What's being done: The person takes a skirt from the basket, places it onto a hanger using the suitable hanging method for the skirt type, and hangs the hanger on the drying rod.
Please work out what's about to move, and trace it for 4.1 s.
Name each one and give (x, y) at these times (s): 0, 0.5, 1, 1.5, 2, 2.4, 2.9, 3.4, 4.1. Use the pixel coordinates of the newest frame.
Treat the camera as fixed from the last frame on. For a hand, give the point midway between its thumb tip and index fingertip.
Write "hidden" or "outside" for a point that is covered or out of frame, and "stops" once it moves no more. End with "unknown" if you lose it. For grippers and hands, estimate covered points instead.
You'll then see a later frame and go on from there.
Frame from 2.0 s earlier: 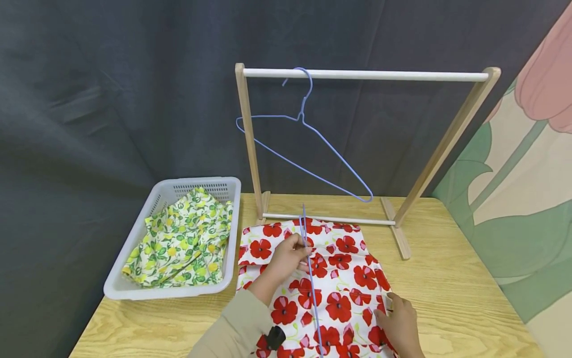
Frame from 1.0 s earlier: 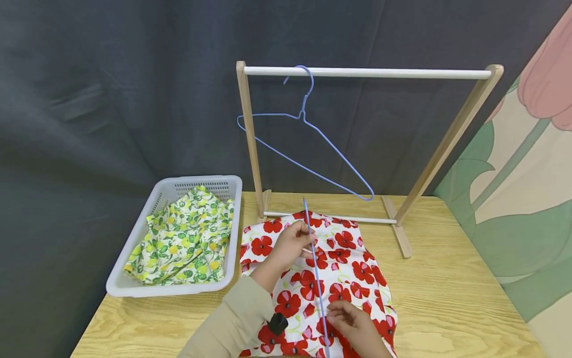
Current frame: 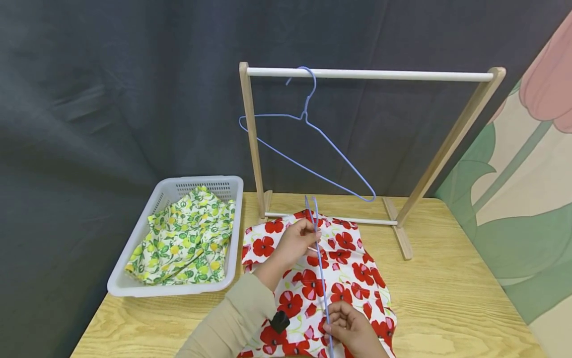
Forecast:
red poppy print skirt: (322, 286) (319, 289) (319, 290) (323, 288) (336, 286) (349, 281) (361, 270) (377, 257) (385, 236)
blue wire hanger: (322, 276) (331, 277) (345, 268) (359, 263) (378, 258) (396, 251) (405, 237) (415, 217) (422, 191)
left hand: (326, 234) (332, 234) (316, 242) (283, 237) (259, 231) (244, 230) (225, 232) (216, 238) (214, 245)
right hand: (331, 321) (342, 322) (362, 324) (377, 324) (398, 320) (415, 310) (425, 288) (434, 269) (442, 239)

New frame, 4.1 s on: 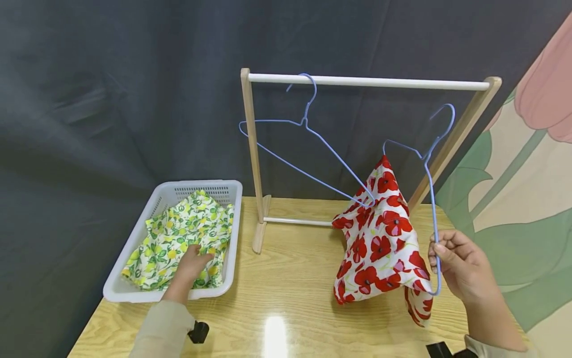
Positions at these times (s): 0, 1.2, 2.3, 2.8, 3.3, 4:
red poppy print skirt: (384, 242) (395, 216) (391, 217) (390, 215) (392, 212) (388, 198)
blue wire hanger: (421, 197) (438, 164) (431, 164) (427, 164) (426, 160) (413, 151)
left hand: (212, 250) (214, 261) (214, 264) (214, 263) (215, 261) (213, 252)
right hand: (441, 245) (454, 207) (434, 196) (430, 198) (431, 199) (423, 225)

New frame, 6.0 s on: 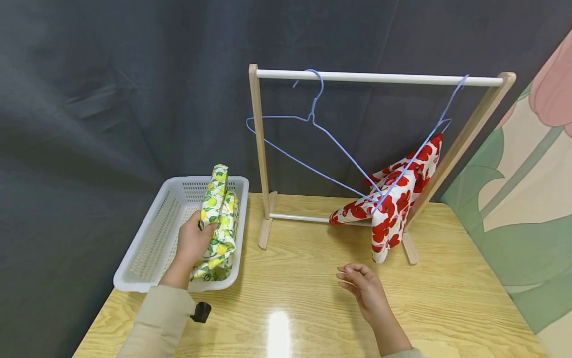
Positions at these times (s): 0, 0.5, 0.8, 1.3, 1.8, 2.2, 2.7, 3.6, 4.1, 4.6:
lemon print skirt: (219, 225) (218, 222) (221, 220) (233, 221) (249, 226) (268, 234) (284, 251) (302, 272) (307, 284) (309, 290)
left hand: (220, 220) (222, 213) (225, 211) (237, 208) (251, 208) (267, 217) (283, 228) (276, 250) (272, 252) (269, 257)
right hand: (352, 268) (332, 274) (321, 279) (314, 282) (302, 278) (298, 271) (315, 262) (334, 273) (343, 276) (354, 285)

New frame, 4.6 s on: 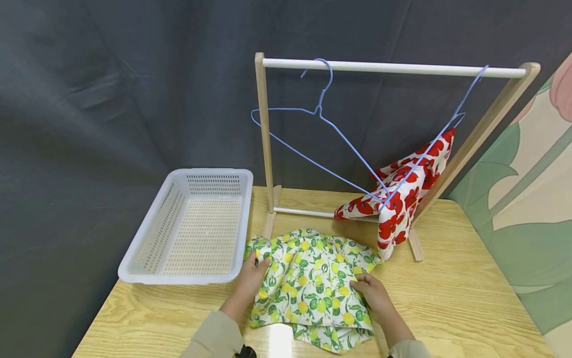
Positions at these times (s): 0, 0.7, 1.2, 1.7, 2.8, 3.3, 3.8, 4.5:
left hand: (273, 252) (264, 261) unknown
right hand: (358, 281) (368, 295) (378, 292) (377, 269) (345, 242) (347, 245) (378, 276) (382, 290)

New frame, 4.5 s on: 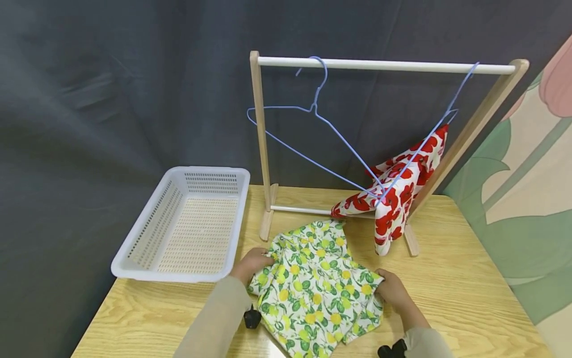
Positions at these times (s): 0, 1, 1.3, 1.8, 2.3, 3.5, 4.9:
lemon print skirt: (316, 285) (317, 285) (320, 284) (313, 290) (309, 292) (307, 285) (298, 272)
left hand: (280, 259) (272, 251) (279, 238) (280, 246) (265, 241) (273, 224) (269, 206)
right hand: (379, 285) (392, 272) (390, 282) (378, 267) (375, 259) (372, 249) (357, 243)

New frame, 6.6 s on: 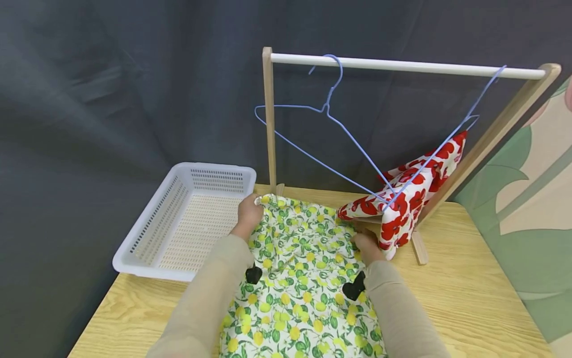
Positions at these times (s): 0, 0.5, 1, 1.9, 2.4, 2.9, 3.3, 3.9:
blue wire hanger: (326, 138) (326, 138) (326, 138) (326, 138) (326, 138) (326, 138) (321, 138) (312, 144)
left hand: (268, 203) (271, 202) (284, 247) unknown

